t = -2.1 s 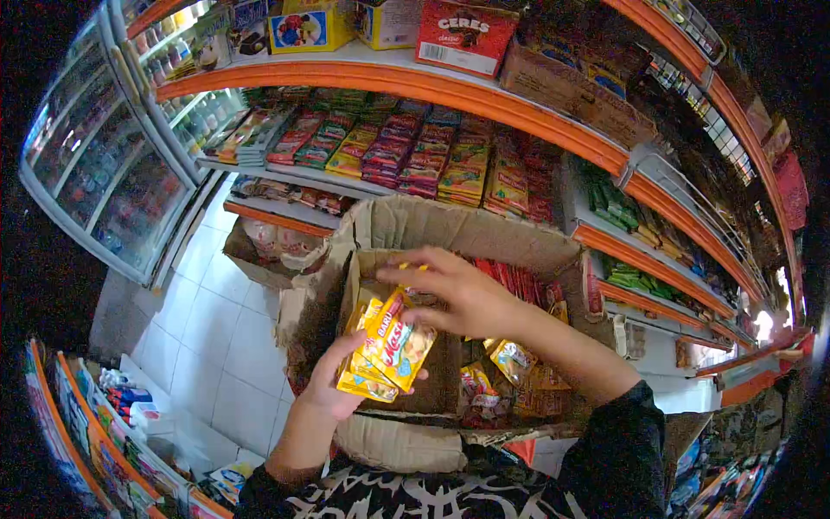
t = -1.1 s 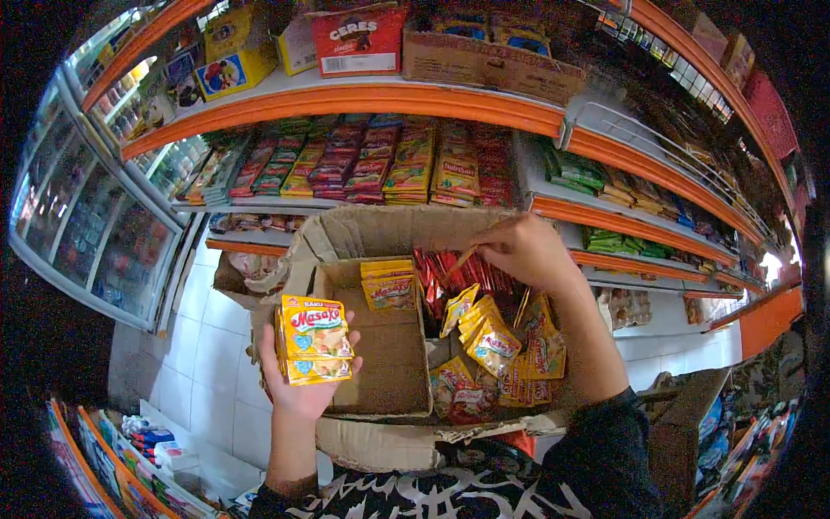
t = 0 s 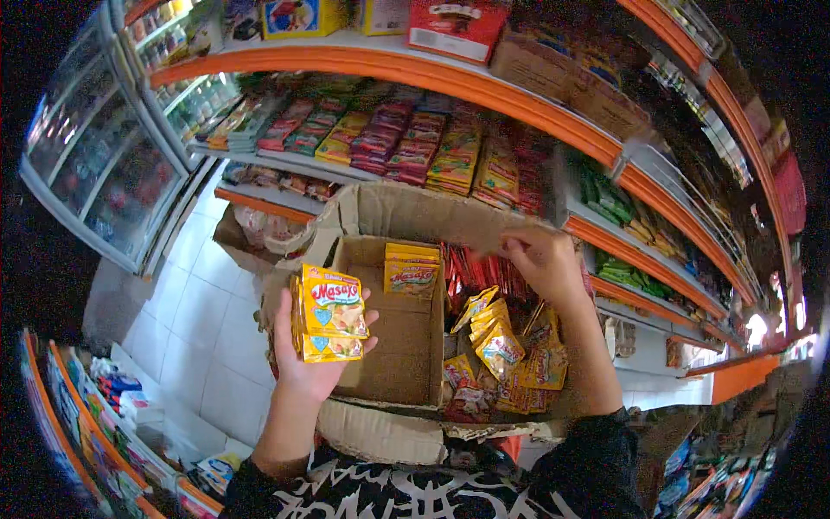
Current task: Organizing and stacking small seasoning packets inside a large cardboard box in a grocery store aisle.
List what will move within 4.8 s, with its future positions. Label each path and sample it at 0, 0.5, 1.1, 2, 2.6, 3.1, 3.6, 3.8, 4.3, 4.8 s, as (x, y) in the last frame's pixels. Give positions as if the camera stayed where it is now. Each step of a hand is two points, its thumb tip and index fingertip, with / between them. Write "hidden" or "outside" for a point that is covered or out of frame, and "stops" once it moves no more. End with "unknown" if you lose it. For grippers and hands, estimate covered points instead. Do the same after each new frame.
stack of yellow Masako packets: (331, 315) (328, 320) (345, 338) (334, 319) (319, 319) (322, 320) (316, 319) (319, 319) (351, 329) (353, 324)
yellow Masako packet: (482, 244) (416, 272) (415, 275) (412, 280) (412, 280) (412, 280) hidden hidden hidden hidden
yellow Masako packet: (333, 302) (333, 305) (370, 324) (517, 226) (491, 252) (455, 269) (401, 283) (409, 282) hidden hidden
yellow Masako packet: hidden hidden hidden (336, 321) (321, 321) (326, 321) (321, 320) (324, 320) (358, 332) (386, 333)
left hand: (280, 289)/(346, 279) (301, 310)/(341, 283) (337, 323)/(379, 307) (308, 298)/(340, 272) (285, 297)/(317, 270) (294, 300)/(325, 272) (287, 303)/(317, 273) (291, 303)/(321, 272) (331, 310)/(367, 288) (339, 314)/(370, 304)
right hand: (510, 246)/(507, 231) (433, 278)/(419, 265) (391, 302)/(373, 289) (522, 235)/(523, 220) (501, 251)/(498, 233) (489, 261)/(482, 257) (425, 274)/(422, 254) (427, 282)/(411, 270) (405, 288)/(397, 276) (416, 285)/(400, 302)

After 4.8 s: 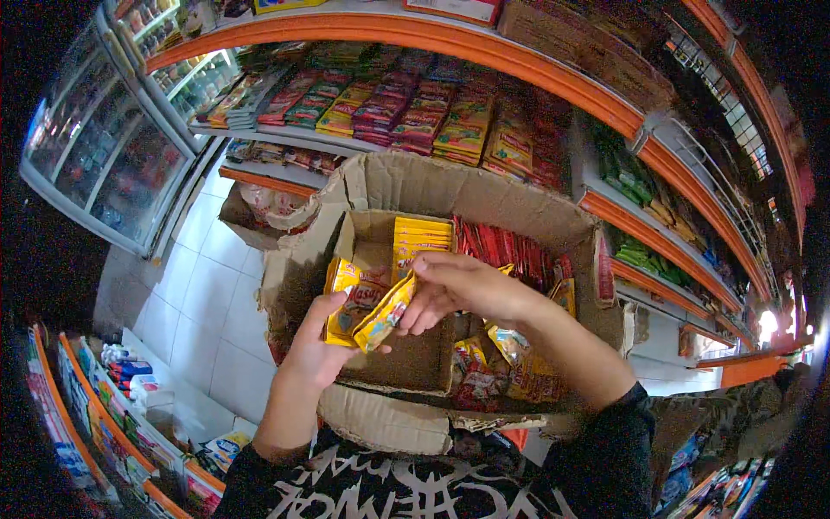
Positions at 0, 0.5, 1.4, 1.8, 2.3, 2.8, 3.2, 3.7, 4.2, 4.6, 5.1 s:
stack of yellow Masako packets: (353, 302) (323, 290) (324, 291) (313, 291) (314, 293) (369, 320) (371, 318) (331, 291) (330, 293) (333, 293) (323, 288)
yellow Masako packet: (386, 313) (416, 262) (483, 221) (451, 221) (418, 269) stops
yellow Masako packet: hidden (325, 291) (326, 292) (318, 291) (319, 293) (379, 318) (410, 315) (461, 210) (488, 211) (488, 219) (454, 232)
left hand: (337, 292)/(371, 281) (289, 274)/(335, 250) (290, 274)/(338, 250) (279, 277)/(303, 248) (282, 287)/(306, 251) (376, 331)/(381, 281) (379, 325)/(389, 292) (297, 276)/(350, 256) (299, 276)/(351, 257) (300, 278)/(350, 258) (294, 278)/(330, 258)
right hand: (419, 261)/(402, 279) (440, 256)/(423, 235) (513, 222)/(505, 209) (477, 228)/(476, 214) (430, 268)/(415, 252) (401, 269)/(374, 253) (433, 272)/(411, 287) (496, 216)/(487, 202) (518, 215)/(516, 199) (511, 219)/(511, 210) (474, 234)/(479, 214)

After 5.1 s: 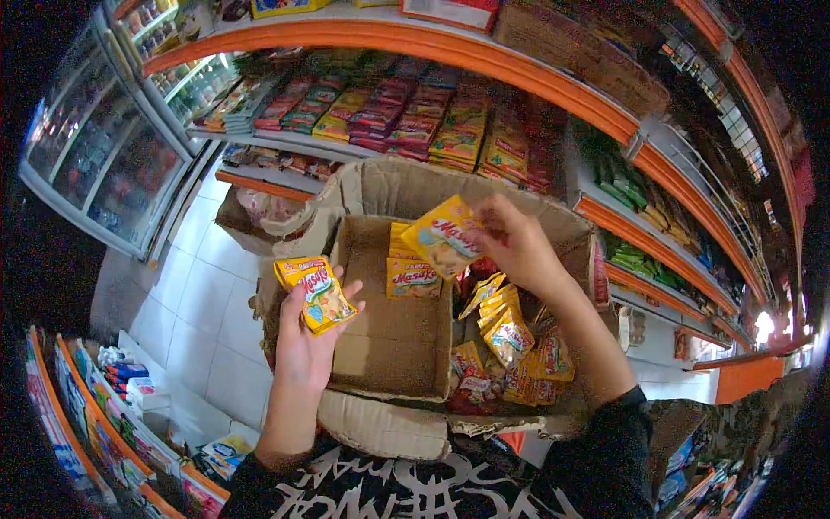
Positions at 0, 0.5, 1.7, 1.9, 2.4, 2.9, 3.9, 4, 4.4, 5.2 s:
yellow Masako packet: (446, 237) (409, 283) (413, 289) (414, 290) (414, 290) (414, 290) hidden hidden hidden hidden
yellow Masako packet: (319, 293) (307, 292) (402, 303) (460, 258) (481, 247) (497, 221) (410, 292) stops
left hand: (289, 284)/(324, 264) (269, 283)/(321, 259) (375, 313)/(372, 297) (322, 283)/(345, 270) (342, 290)/(366, 282) (336, 292)/(361, 286) (280, 292)/(298, 269) stops
right hand: (466, 239)/(471, 219) (425, 280)/(404, 261) (433, 308)/(429, 289) (487, 259)/(480, 244) (504, 248)/(497, 234) (515, 223)/(514, 214) (416, 293)/(405, 277) (421, 288)/(408, 271) (400, 300)/(379, 283) (390, 295)/(376, 269)

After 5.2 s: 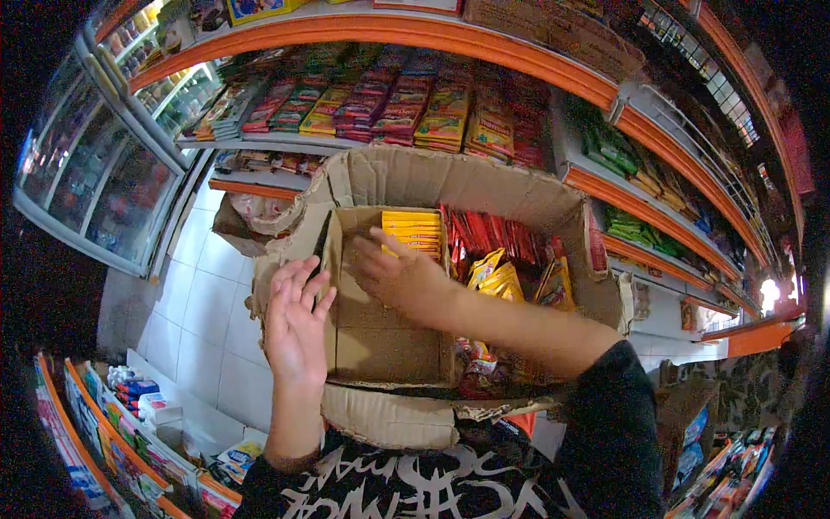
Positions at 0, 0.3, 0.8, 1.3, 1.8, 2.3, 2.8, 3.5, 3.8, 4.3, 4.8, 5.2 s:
bunch of yellow Masako packets: (497, 283) (497, 283) (513, 303) (528, 298) (535, 309) (564, 310) (381, 336) (315, 351) (321, 340) (292, 306) (307, 288) (302, 296)
yellow Masako packet: hidden hidden hidden hidden hidden hidden (395, 301) (381, 312) (387, 331) (490, 202) (504, 224) (454, 219)
left hand: (277, 283)/(299, 261) (274, 280)/(295, 255) (276, 276)/(297, 255) (281, 274)/(302, 257) (280, 276)/(302, 259) (337, 287)/(364, 272) (356, 293)/(405, 274) (334, 308)/(383, 285) (339, 318)/(384, 294) (291, 290)/(331, 276) (271, 287)/(312, 266) (267, 294)/(307, 269)
right hand: (388, 283)/(372, 258) (478, 267)/(465, 247) (505, 280)/(484, 264) (508, 273)/(494, 256) (531, 335)/(500, 299) (505, 294)/(475, 283) (409, 313)/(392, 228) (395, 314)/(393, 272) (407, 304)/(398, 296) (509, 204)/(506, 187) (529, 203)/(519, 188) (481, 226)/(472, 210)

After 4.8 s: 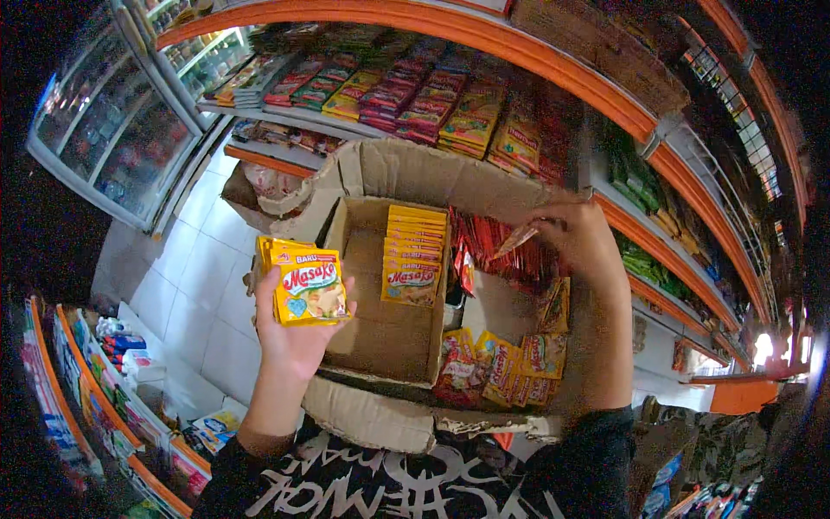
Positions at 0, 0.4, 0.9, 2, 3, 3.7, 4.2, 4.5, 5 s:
bunch of yellow Masako packets: (303, 280) (301, 288) (312, 298) (330, 305) (316, 294) (310, 293) (315, 295) (336, 307) (329, 302)
yellow Masako packet: (516, 240) (466, 226) (409, 296) hidden (411, 302) hidden hidden hidden hidden
yellow Masako packet: (310, 285) (307, 292) (319, 304) (410, 348) (454, 255) (405, 302) (406, 312) stops
yellow Masako packet: hidden hidden hidden (339, 313) (319, 298) (317, 297) (321, 300) (344, 315) (387, 339)
left hand: (269, 269)/(314, 253) (264, 275)/(309, 256) (272, 282)/(322, 256) (298, 294)/(344, 271) (273, 277)/(325, 258) (267, 278)/(321, 258) (276, 279)/(326, 260) (313, 293)/(358, 280) (303, 289)/(341, 270)
right hand: (545, 223)/(537, 206) (493, 239)/(486, 222) (427, 286)/(407, 269) (426, 324)/(420, 305) (471, 251)/(467, 239) (428, 298)/(407, 281) (424, 277)/(415, 252) (382, 291)/(365, 276) (396, 299)/(398, 294)

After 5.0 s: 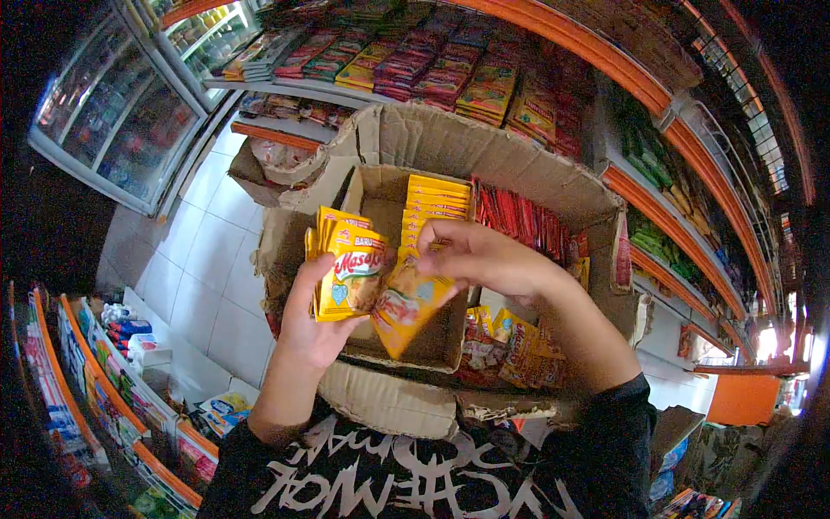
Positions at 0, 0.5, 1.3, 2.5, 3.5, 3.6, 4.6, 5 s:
bunch of yellow Masako packets: (346, 266) (323, 260) (333, 271) (323, 265) stops
yellow Masako packet: (409, 305) (466, 232) (472, 214) (421, 278) (419, 289) stops
left hand: (320, 251)/(359, 234) (287, 244)/(334, 219) (274, 248)/(340, 221) (270, 254)/(330, 222) (278, 258)/(325, 221) stops
right hand: (419, 261)/(420, 258) (504, 233)/(491, 214) (503, 212)/(494, 205) (431, 274)/(409, 258) (439, 275)/(430, 259) (438, 267)/(429, 248) (450, 254)/(443, 244) (420, 324)/(420, 317)

